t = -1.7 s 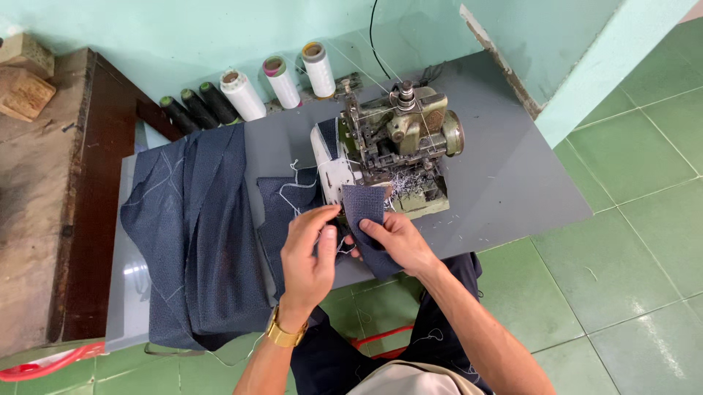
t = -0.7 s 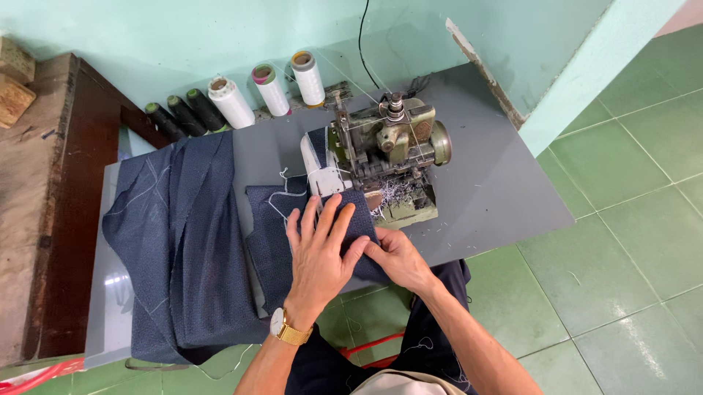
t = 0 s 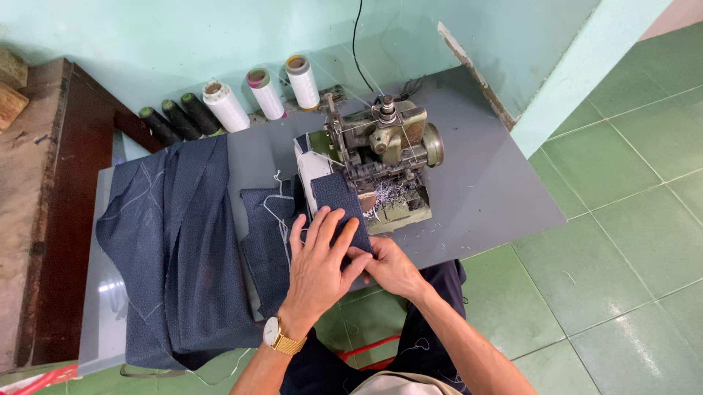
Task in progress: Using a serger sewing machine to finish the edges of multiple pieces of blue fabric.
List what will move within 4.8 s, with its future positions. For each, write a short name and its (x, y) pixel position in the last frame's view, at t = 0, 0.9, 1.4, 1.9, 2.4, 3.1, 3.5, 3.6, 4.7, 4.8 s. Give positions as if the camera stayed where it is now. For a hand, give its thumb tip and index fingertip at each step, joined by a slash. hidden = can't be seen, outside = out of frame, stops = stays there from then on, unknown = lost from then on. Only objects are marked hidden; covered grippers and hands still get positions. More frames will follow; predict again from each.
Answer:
small blue fabric strip: (339, 211) (331, 193) (326, 179) (323, 167) (317, 156) (297, 184) stops
small blue fabric strip: (265, 239) (265, 239) (265, 239) (265, 239) (265, 239) (265, 239) (265, 239) (265, 239) (287, 257) (298, 271)
bunch of white-edged blue fabric pieces: (299, 176) (299, 176) (299, 176) (299, 176) (299, 176) (299, 176) (247, 205) (242, 205) (263, 209) (263, 209)
left hand: (372, 254)/(355, 221) (370, 256)/(351, 218) (365, 253)/(349, 214) (361, 234)/(344, 198) (358, 221)/(337, 182) (302, 259)/(289, 260) (253, 224)/(247, 232) (233, 218)/(230, 223) (284, 246)/(287, 255) (296, 243)/(299, 253)
right hand: (349, 253)/(352, 267) (339, 242)/(344, 266) (336, 249)/(336, 263) (337, 262)/(342, 276) (336, 260)/(338, 270) (342, 258)/(337, 265) (344, 258)/(337, 265) (343, 258)/(338, 265) (346, 250)/(327, 245) (344, 252)/(324, 243)

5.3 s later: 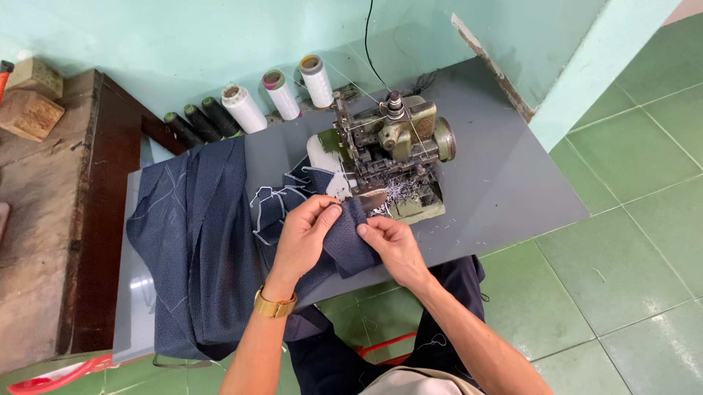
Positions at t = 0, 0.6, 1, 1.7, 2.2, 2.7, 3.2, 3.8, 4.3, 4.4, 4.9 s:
small blue fabric strip: (347, 237) (326, 229) (346, 218) (356, 218) (352, 214) (349, 204) (346, 191) (341, 180) (335, 170) (333, 169) (326, 156)
left hand: (336, 206)/(344, 209) (297, 225)/(302, 219) (248, 216)/(239, 207) (387, 240)/(366, 202) (388, 233)/(364, 196) (385, 244)/(366, 208) (385, 248)/(366, 212) (385, 254)/(364, 214) (377, 244)/(358, 203) (375, 238)/(357, 199) (264, 215)/(245, 203)
right hand: (360, 228)/(354, 228) (358, 220)/(351, 225) (370, 214)/(362, 224) (369, 230)/(362, 231) (370, 229)/(362, 227) (369, 232)/(362, 232) (357, 232)/(352, 241) (357, 220)/(353, 238) (361, 234)/(355, 246) (365, 237)/(359, 247) (371, 238)/(363, 243)

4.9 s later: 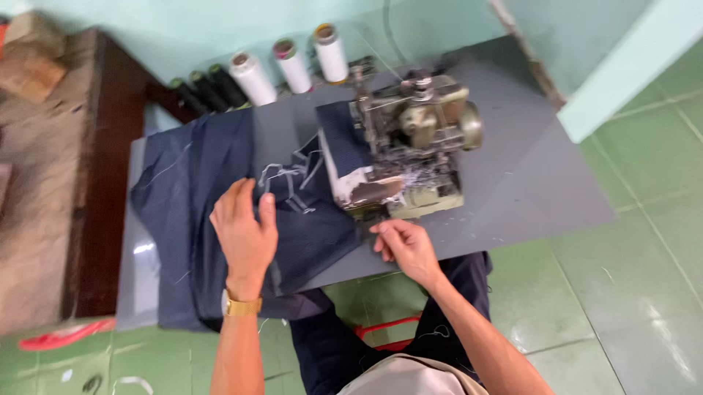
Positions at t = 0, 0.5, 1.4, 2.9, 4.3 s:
small blue fabric piece: (312, 239) (312, 239) (312, 239) (370, 205) (361, 193)
left hand: (271, 196)/(252, 182) (263, 217)/(245, 205) (263, 222)/(255, 216) (394, 240)/(372, 195) (396, 226)/(368, 178)
right hand: (382, 226)/(372, 231) (375, 230)/(366, 235) (341, 254)/(330, 264) (351, 220)/(355, 246) (347, 233)/(347, 242)

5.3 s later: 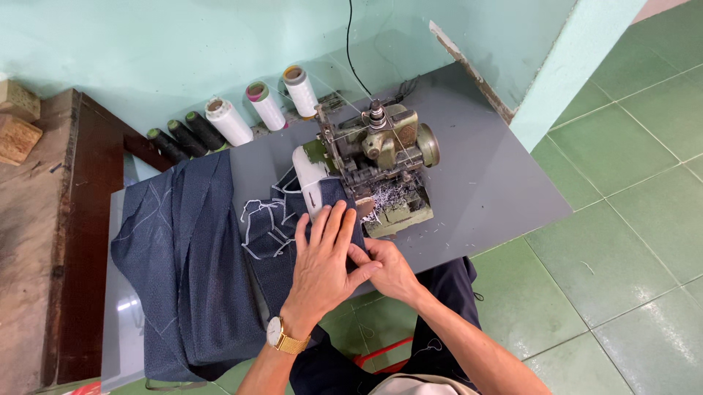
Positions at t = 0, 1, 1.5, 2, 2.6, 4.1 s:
small blue fabric piece: (339, 214) (337, 202) (333, 196) (328, 185) (319, 170) (297, 200)
bunch of white-edged blue fabric pieces: (265, 228) (265, 228) (265, 228) (265, 228) (265, 228) (247, 231)
left hand: (383, 265)/(352, 212) (373, 261)/(353, 225) (370, 279)/(355, 236) (368, 260)/(348, 219) (358, 235)/(338, 198) (221, 228)/(220, 231)
right hand: (351, 248)/(356, 266) (350, 248)/(350, 267) (347, 241)/(353, 263) (341, 257)/(344, 271) (342, 259)/(344, 275) (325, 263)/(333, 247)

